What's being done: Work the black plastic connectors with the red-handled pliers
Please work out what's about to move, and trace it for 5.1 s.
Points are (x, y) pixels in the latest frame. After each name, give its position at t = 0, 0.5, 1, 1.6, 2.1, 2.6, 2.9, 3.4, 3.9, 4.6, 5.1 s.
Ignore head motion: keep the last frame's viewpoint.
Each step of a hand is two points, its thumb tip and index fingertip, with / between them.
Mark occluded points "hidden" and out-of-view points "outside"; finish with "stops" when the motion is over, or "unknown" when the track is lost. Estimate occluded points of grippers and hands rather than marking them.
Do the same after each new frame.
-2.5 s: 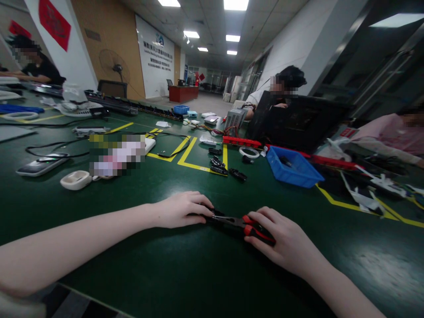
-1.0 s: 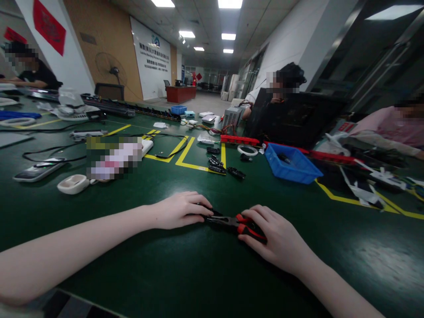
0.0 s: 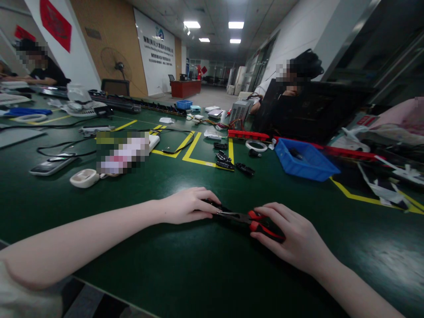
red-handled needle-nose pliers: (252, 222) (255, 221) (251, 222) (249, 222) (246, 222) (251, 219) (252, 219) (252, 218) (253, 215) (254, 216) (257, 214)
left hand: (211, 216)/(224, 215) (211, 217)/(223, 213) (211, 217)/(223, 213) (210, 218)/(221, 210) (210, 218)/(221, 212) (211, 217)/(218, 214) (210, 218)/(219, 215) (213, 223)/(215, 219) (215, 221)/(217, 218) (213, 223)/(219, 214) (208, 214)/(214, 203)
right hand: (256, 231)/(254, 212) (260, 230)/(257, 212) (254, 230)/(250, 213) (253, 231)/(249, 214) (248, 232)/(246, 214) (253, 229)/(250, 212) (254, 228)/(253, 209) (256, 229)/(254, 206) (256, 224)/(254, 207) (256, 227)/(254, 205) (260, 223)/(258, 202)

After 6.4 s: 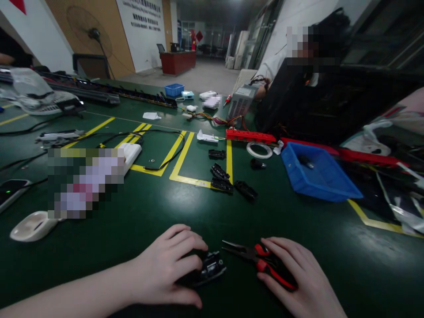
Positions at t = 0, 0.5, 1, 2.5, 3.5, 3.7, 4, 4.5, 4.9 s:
red-handled needle-nose pliers: (260, 258) (263, 249) (261, 248) (263, 275) (251, 284) (251, 285) (245, 285) (249, 265) (254, 233)
black plastic connector: (207, 269) (206, 272) (207, 280) (213, 280) (203, 267) (203, 266) (202, 265) (214, 255) (220, 238)
left hand: (203, 305)/(202, 271) (197, 279)/(204, 276) (199, 285)/(203, 284) (204, 284)/(215, 272) (202, 271)/(218, 254) (201, 269)/(218, 253) (206, 281)/(211, 258) (219, 269)/(217, 247) (227, 250)/(223, 232)
right hand: (263, 270)/(264, 240) (268, 265)/(271, 232) (267, 267)/(268, 236) (269, 290)/(269, 260) (257, 302)/(259, 273) (255, 302)/(257, 274) (250, 303)/(254, 274) (257, 281)/(255, 250) (260, 245)/(250, 225)

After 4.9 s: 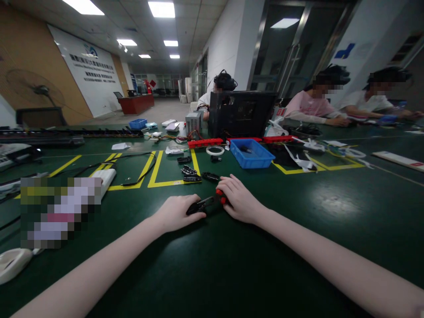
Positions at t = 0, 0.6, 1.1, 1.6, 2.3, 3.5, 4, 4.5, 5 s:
right hand: (225, 203)/(215, 193) (215, 199)/(214, 192) (211, 195)/(216, 195) (207, 204)/(214, 198) (206, 205)/(215, 198) (206, 207)/(216, 200) (207, 206)/(216, 200) (217, 199)/(215, 198) (215, 202)/(216, 199)

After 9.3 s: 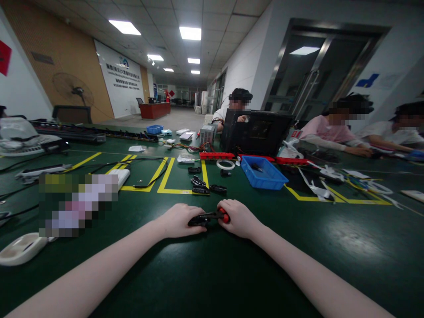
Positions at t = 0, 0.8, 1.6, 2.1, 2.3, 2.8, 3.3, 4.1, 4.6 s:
right hand: (220, 219)/(219, 213) (220, 218)/(221, 214) (221, 219)/(222, 216) (221, 219)/(223, 216) (221, 218)/(223, 215) (221, 218)/(222, 214) (221, 218)/(223, 215) (216, 212)/(221, 215) (220, 206)/(221, 214)

